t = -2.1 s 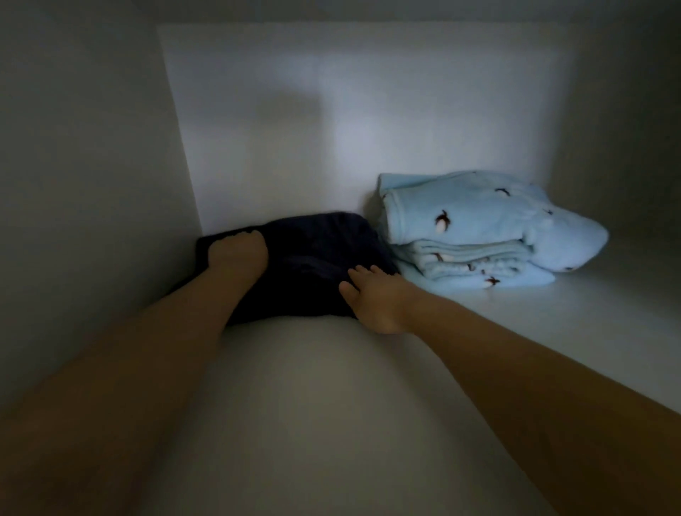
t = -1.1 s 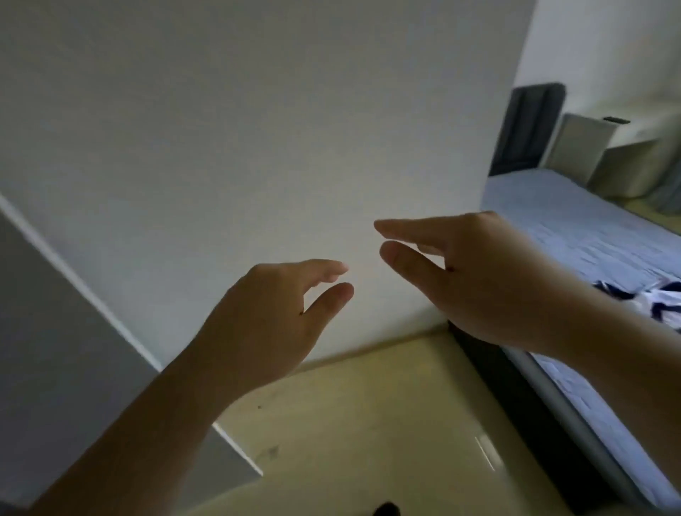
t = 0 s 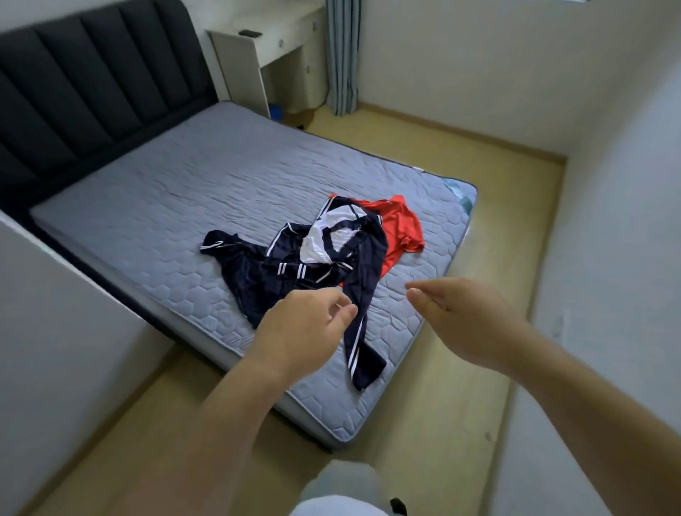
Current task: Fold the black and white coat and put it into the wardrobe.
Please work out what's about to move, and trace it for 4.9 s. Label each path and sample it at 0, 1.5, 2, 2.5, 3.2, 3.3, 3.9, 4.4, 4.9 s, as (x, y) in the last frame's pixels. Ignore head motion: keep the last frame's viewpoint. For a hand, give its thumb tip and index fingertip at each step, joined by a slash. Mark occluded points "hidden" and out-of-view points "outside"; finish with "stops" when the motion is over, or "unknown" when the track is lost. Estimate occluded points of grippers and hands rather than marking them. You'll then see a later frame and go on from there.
black and white zip jacket: (332, 243) (332, 243) (332, 243) (333, 239) (354, 215) (357, 211) (375, 167) (355, 93) (358, 72)
left hand: (354, 305)/(350, 309) (385, 182)/(381, 188) (364, 243)/(359, 246) (353, 261)/(349, 259) (378, 214)/(374, 212) (384, 204)/(379, 202) (372, 111)/(363, 86) (343, 5)/(342, 33) (419, 95)/(398, 84)
right hand: (410, 291)/(410, 297) (399, 164)/(398, 170) (380, 218)/(380, 220) (375, 227)/(365, 231) (390, 216)/(372, 212) (394, 209)/(377, 204) (379, 118)/(378, 118) outside outside

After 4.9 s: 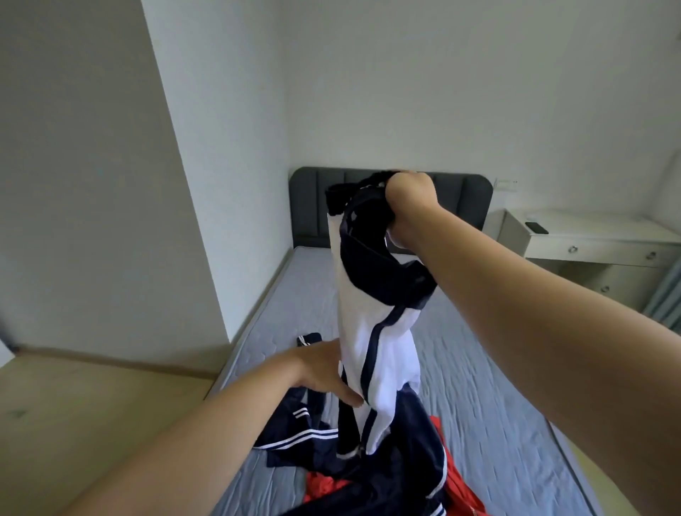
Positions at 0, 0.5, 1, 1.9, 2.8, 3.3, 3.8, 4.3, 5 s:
black and white zip jacket: (375, 319) (357, 298) (351, 334) (374, 376) (319, 386) (351, 382) (360, 352) (314, 390) (335, 329)
left hand: (361, 406)/(372, 369) (328, 308)/(320, 311) (361, 250)/(362, 235) (319, 289)/(320, 279) (286, 269)/(304, 259) (376, 346)/(363, 315) (321, 273)/(316, 285) (309, 233)/(320, 220) (303, 250)/(278, 264)
right hand: (387, 194)/(376, 181) (391, 190)/(379, 178) (360, 271)/(371, 215) (399, 327)/(423, 318) (336, 278)/(334, 278) (357, 239)/(362, 244) (406, 256)/(421, 235) (356, 242)/(351, 273) (388, 250)/(382, 239)

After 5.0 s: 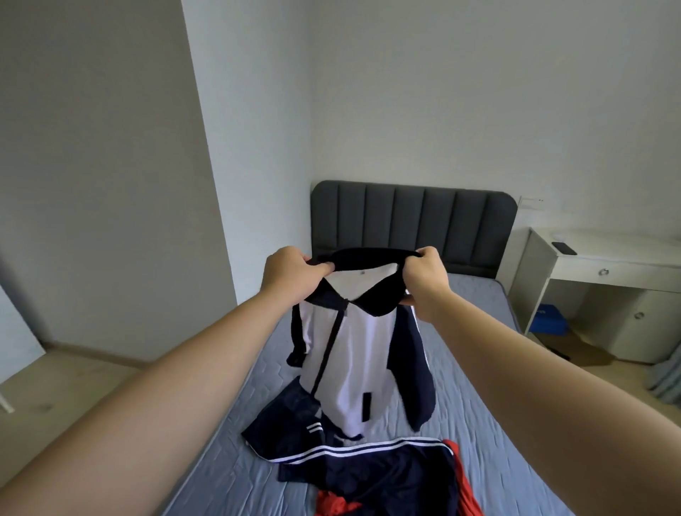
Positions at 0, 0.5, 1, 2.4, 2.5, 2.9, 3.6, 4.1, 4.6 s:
black and white zip jacket: (356, 346) (370, 406) (367, 427) (370, 438) (372, 413) (380, 397) outside outside outside
left hand: (329, 266)/(304, 279) (316, 271)/(325, 278) (316, 369)/(341, 322) (277, 335)/(276, 350) (280, 327)/(285, 341) (279, 353)/(277, 374) (287, 454)/(262, 486) (301, 479)/(285, 497) (308, 437)/(290, 450)
right hand: (414, 268)/(408, 257) (394, 301)/(395, 284) (435, 329)/(425, 333) (480, 351)/(483, 353) (487, 345)/(495, 359) (471, 378)/(481, 392) (428, 487)/(461, 511) (405, 502)/outside (406, 470)/(420, 473)

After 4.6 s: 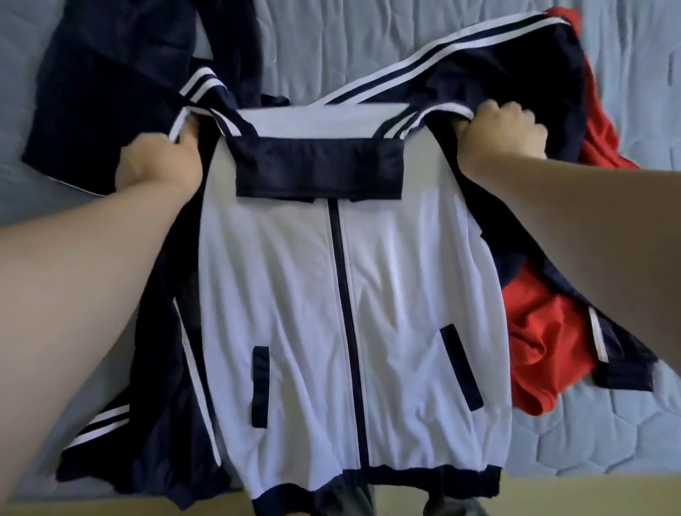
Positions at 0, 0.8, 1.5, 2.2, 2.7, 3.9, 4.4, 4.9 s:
black and white zip jacket: (346, 303) (358, 293) (366, 288) (369, 296) (352, 277) (341, 289) (341, 300) (337, 302)
left hand: (187, 116)/(167, 158) (370, 215)/(391, 171) (347, 140)/(333, 94) (395, 173)/(392, 162) (376, 276)/(375, 285) (372, 349)/(346, 360) (336, 377)/(326, 387) (325, 397)/(327, 395)
right hand: (462, 116)/(490, 114) (519, 177)/(521, 171) (521, 200)/(540, 189) (423, 304)/(398, 288) (430, 350)/(431, 332) (409, 407)/(404, 407) (394, 424)/(403, 438) (396, 411)/(404, 424)

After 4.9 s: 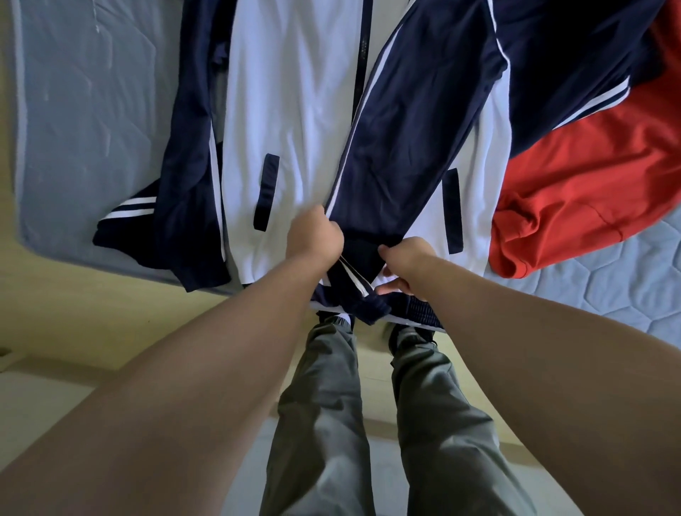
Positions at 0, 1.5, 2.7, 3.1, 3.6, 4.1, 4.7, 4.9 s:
black and white zip jacket: (351, 133) (339, 132) (347, 135) (322, 123) (329, 117) (342, 108) (356, 110) (356, 109)
left hand: (322, 223)/(325, 224) (260, 253)/(253, 238) (196, 271)/(150, 272) (150, 236)/(143, 231) (207, 198)/(223, 213) (178, 49)/(212, 52) (232, 29)/(238, 46) (229, 30)/(247, 48)
right hand: (382, 248)/(388, 262) (374, 258)/(375, 273) (365, 274)/(374, 260) (272, 242)/(266, 239) (268, 223)/(252, 226) (279, 183)/(256, 197) (307, 192)/(320, 208) (273, 206)/(330, 185)

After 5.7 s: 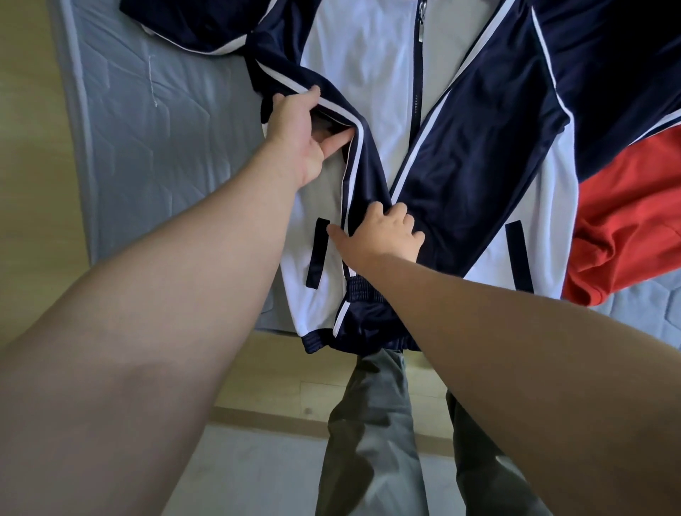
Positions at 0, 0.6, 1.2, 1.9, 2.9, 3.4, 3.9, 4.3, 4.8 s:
black and white zip jacket: (415, 165) (416, 160) (414, 164) (417, 159) (438, 163) (442, 161) (441, 164) (447, 158) (441, 150)
left hand: (323, 102)/(314, 98) (266, 92)/(270, 102) (299, 103)/(292, 56) (358, 33)/outside (525, 28)/outside outside outside outside (390, 183)/(379, 179)
right hand: (331, 225)/(372, 219) (440, 221)/(440, 224) (441, 233)/(445, 251) (460, 264)/(467, 268) (508, 211)/(516, 216) (569, 101)/(564, 122) (575, 127)/(552, 127) (573, 113)/(567, 117) (488, 207)/(507, 207)

